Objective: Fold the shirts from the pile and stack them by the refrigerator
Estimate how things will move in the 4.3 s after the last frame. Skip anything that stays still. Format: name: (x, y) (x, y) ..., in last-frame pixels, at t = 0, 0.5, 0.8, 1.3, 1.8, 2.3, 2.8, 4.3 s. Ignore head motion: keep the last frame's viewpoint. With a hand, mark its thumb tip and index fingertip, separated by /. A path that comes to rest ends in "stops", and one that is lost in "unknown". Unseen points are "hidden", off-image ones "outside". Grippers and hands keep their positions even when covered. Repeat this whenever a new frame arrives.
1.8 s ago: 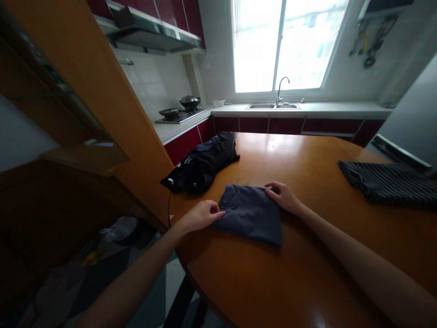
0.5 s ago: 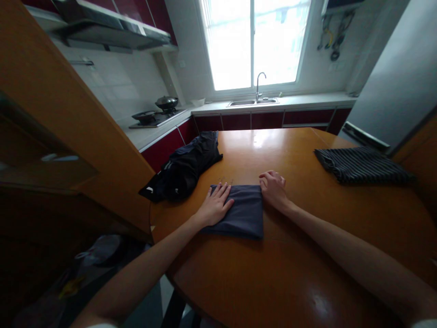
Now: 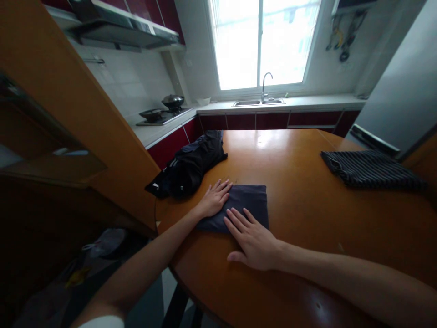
gray-blue folded shirt: (237, 208) (237, 208) (237, 208) (237, 208) (237, 208) (235, 209) (237, 209) (278, 221)
left hand: (229, 194)/(233, 184) (235, 200)/(241, 186) (240, 216)/(244, 194) (215, 184)/(213, 178) (233, 214)/(238, 195) (218, 186)/(215, 180) (254, 240)/(269, 234) (294, 221)/(290, 197)
right hand: (227, 262)/(223, 220) (238, 213)/(225, 204) (251, 189)/(249, 184) (268, 178)/(266, 170) (266, 179)/(263, 172) (259, 181)/(256, 179) (256, 185)/(254, 187) (294, 200)/(296, 202)

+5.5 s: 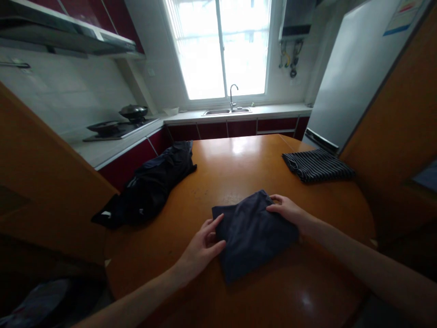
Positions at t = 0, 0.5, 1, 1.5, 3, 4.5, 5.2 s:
gray-blue folded shirt: (254, 233) (300, 182) (322, 154) (314, 162) (311, 159) (316, 164) (316, 164)
left hand: (226, 240)/(223, 215) (281, 182)/(271, 161) (307, 156)/(300, 144) (298, 161)/(292, 152) (317, 177)/(320, 170) (248, 186)/(253, 181) (231, 187)/(234, 181)
right hand: (266, 209)/(264, 201) (314, 170)/(313, 163) (333, 144)/(335, 138) (324, 155)/(325, 149) (303, 156)/(299, 151) (258, 187)/(257, 177) (235, 191)/(232, 181)

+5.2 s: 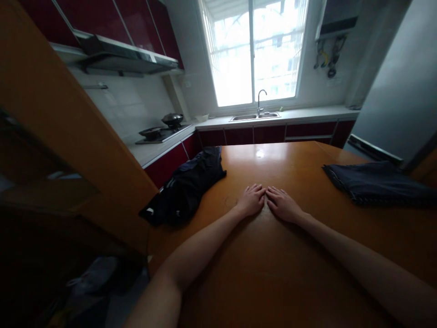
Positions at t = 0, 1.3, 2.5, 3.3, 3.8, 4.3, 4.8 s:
black polo shirt: (189, 189) (197, 188) (213, 187) (250, 191) (269, 190) (268, 190) (265, 184)
left hand: (264, 197)/(267, 190) (227, 180)/(230, 179) (247, 190)/(249, 189) (253, 182)/(254, 183) (247, 187)/(245, 179) (241, 182)/(244, 180) (214, 172)/(215, 167)
right hand: (268, 202)/(265, 191) (274, 198)/(273, 191) (274, 198)/(272, 191) (277, 187)/(275, 187) (301, 179)/(297, 175) (295, 184)/(290, 180) (308, 176)/(304, 173)

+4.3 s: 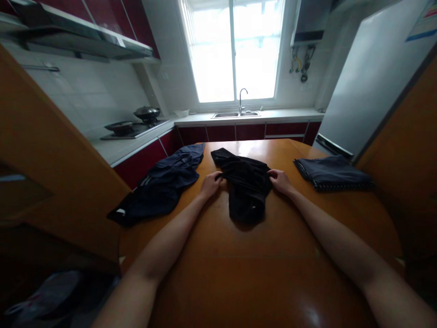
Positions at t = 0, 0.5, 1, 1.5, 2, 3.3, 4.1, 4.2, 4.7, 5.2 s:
black polo shirt: (246, 182) (242, 177) (244, 177) (245, 177) (268, 173) (243, 168) (245, 164) (251, 169) (266, 183) (265, 180)
left hand: (222, 177)/(225, 176) (194, 168)/(195, 163) (222, 176)/(228, 167) (230, 181)/(236, 172) (256, 207)/(256, 188) (230, 182)/(230, 175) (221, 155)/(223, 157) (236, 168)/(238, 168) (246, 190)/(247, 187) (246, 190)/(250, 188)
right hand: (270, 177)/(266, 174) (281, 170)/(278, 167) (256, 178)/(252, 173) (255, 178)/(250, 176) (297, 165)/(293, 163) (268, 170)/(266, 168) (289, 162)/(287, 158) (295, 162)/(290, 159) (289, 170)/(293, 163) (254, 185)/(255, 183)

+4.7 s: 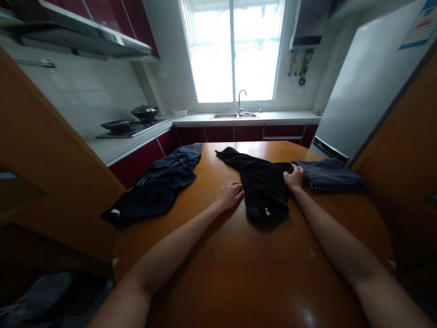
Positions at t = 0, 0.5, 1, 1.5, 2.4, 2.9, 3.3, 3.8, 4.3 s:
black polo shirt: (263, 185) (262, 182) (260, 184) (256, 186) (247, 187) (247, 187) (245, 203) (242, 228) (248, 223)
left hand: (243, 192)/(243, 189) (242, 191)/(246, 190) (240, 190)/(242, 186) (241, 189)/(242, 182) (193, 172)/(196, 165) (234, 190)/(235, 184) (228, 209)/(227, 198) (216, 184)/(216, 190) (216, 171)/(217, 173)
right hand: (286, 172)/(290, 165) (250, 187)/(252, 185) (254, 184)/(252, 183) (254, 180)/(252, 179) (256, 182)/(253, 183) (264, 183)/(265, 181) (273, 204)/(272, 204) (231, 171)/(232, 171) (262, 154)/(262, 157)

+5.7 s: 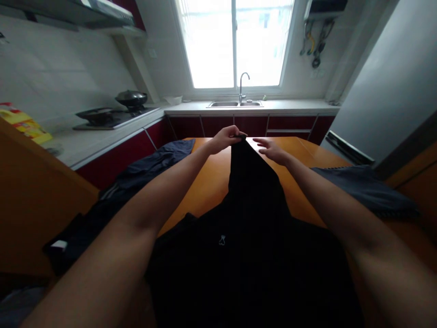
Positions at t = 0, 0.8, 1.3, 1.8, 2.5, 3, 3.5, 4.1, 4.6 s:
black polo shirt: (255, 241) (251, 239) (248, 234) (250, 230) (249, 235) (241, 216) (240, 209) (244, 254) (241, 253)
left hand: (242, 140)/(236, 136) (216, 166)/(226, 156) (201, 141)/(200, 140) (198, 140)/(191, 141) (194, 153)/(191, 152) (216, 167)/(222, 159) (183, 295)/(198, 282) outside (203, 172)/(203, 169)
right hand: (258, 151)/(252, 139) (267, 151)/(270, 150) (298, 162)/(298, 160) (299, 124)/(303, 125) (298, 147)/(296, 148) (274, 164)/(267, 158) (320, 275)/(308, 270) (349, 321)/(345, 322) (294, 175)/(292, 173)

